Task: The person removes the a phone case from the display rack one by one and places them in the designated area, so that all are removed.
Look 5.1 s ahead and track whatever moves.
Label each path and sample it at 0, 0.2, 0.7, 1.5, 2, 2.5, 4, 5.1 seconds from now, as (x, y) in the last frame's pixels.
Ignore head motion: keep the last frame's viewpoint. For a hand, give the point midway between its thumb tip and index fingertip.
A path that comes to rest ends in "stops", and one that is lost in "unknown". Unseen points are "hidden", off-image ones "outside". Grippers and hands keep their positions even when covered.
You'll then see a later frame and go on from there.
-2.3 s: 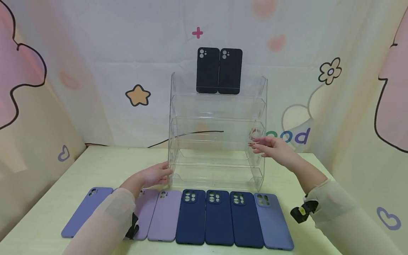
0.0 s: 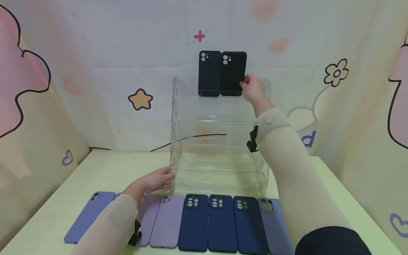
black phone case: (233, 74) (232, 70) (241, 68) (247, 96) (255, 117) (261, 132) (290, 179) (308, 218)
right hand: (242, 82) (242, 80) (247, 80) (253, 107) (261, 126) (267, 137) (295, 181) (316, 217)

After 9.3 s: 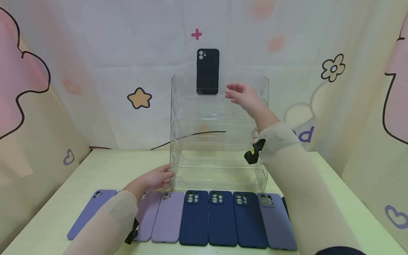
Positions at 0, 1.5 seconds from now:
right hand: (227, 92) (218, 78)

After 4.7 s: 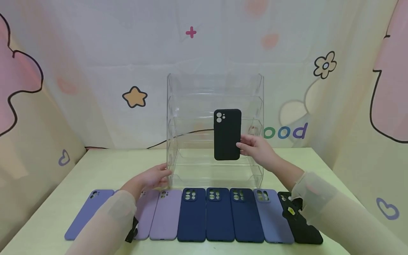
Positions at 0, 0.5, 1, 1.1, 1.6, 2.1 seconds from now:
black phone case: (228, 135) (235, 148) (249, 157) (251, 159) (267, 169) hidden
right hand: (235, 140) (243, 151) (257, 158) (259, 160) (273, 170) unknown

